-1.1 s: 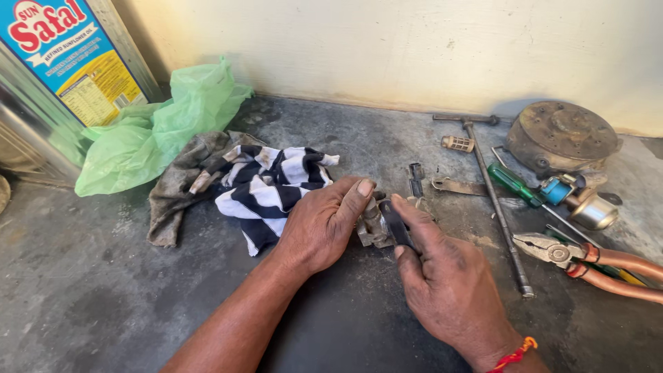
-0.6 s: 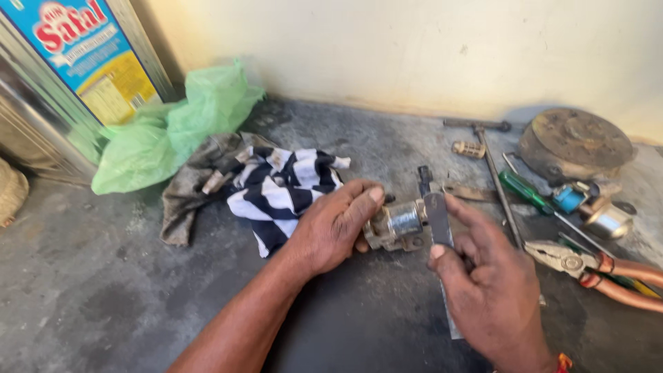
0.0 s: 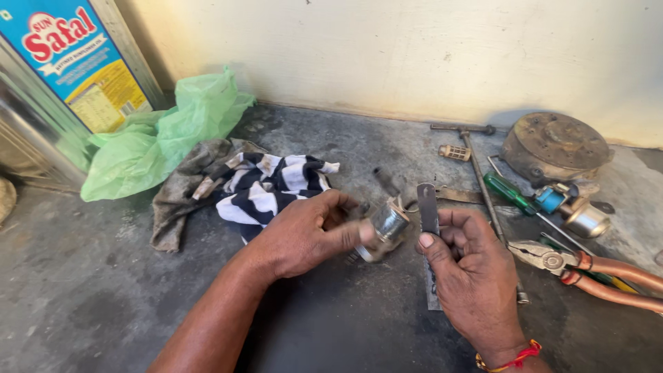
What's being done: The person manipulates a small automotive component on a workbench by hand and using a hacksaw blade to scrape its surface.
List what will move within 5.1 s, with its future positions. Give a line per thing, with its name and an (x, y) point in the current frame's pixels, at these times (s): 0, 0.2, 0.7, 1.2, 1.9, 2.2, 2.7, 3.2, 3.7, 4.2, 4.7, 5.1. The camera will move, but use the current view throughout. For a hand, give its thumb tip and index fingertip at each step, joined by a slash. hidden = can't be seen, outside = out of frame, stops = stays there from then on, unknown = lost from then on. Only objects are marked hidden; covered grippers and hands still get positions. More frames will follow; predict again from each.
small metal automotive valve with pink label: (385, 226) (385, 227) (383, 215) (375, 199) (379, 208) (381, 216) (394, 229) (376, 220) (375, 216) (376, 215) (373, 216) (374, 211)
dark hacksaw blade: (430, 245) (429, 244) (476, 219) (455, 223) (470, 222) (469, 217) (475, 220) (464, 228) (452, 219) (434, 225) (452, 222) (449, 220)
left hand: (369, 233)/(347, 208) (376, 247)/(359, 204) (391, 267)/(364, 192) (392, 246)/(363, 171) (395, 265)/(369, 174) (390, 275)/(383, 181) (385, 283)/(395, 188) (385, 253)/(374, 194) (372, 231)/(367, 197) (376, 226)/(367, 201) (373, 222)/(364, 204) (374, 221)/(368, 200)
right hand: (421, 237)/(427, 218) (421, 239)/(428, 221) (460, 222)/(481, 212) (420, 244)/(427, 238) (419, 236)/(416, 226) (415, 235)/(417, 226) (421, 237)/(422, 225) (402, 238)/(401, 234) (402, 242)/(401, 238) (390, 252)/(392, 241) (398, 241)/(401, 237) (397, 242)/(398, 237)

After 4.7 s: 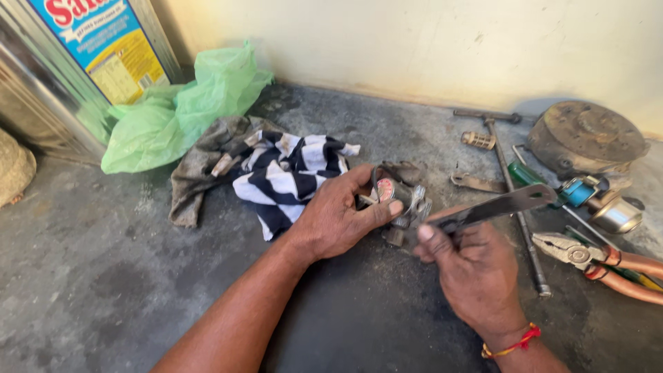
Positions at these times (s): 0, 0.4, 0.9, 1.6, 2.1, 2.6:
left hand: (400, 207)/(389, 188) (402, 206)/(393, 184) (400, 200)/(397, 172) (401, 209)/(396, 187) (400, 209)/(391, 182) (399, 203)/(392, 179)
right hand: (423, 228)/(425, 224) (422, 229)/(423, 224) (423, 227)/(424, 222) (416, 233)/(417, 234) (419, 234)/(418, 232) (424, 232)/(419, 223)

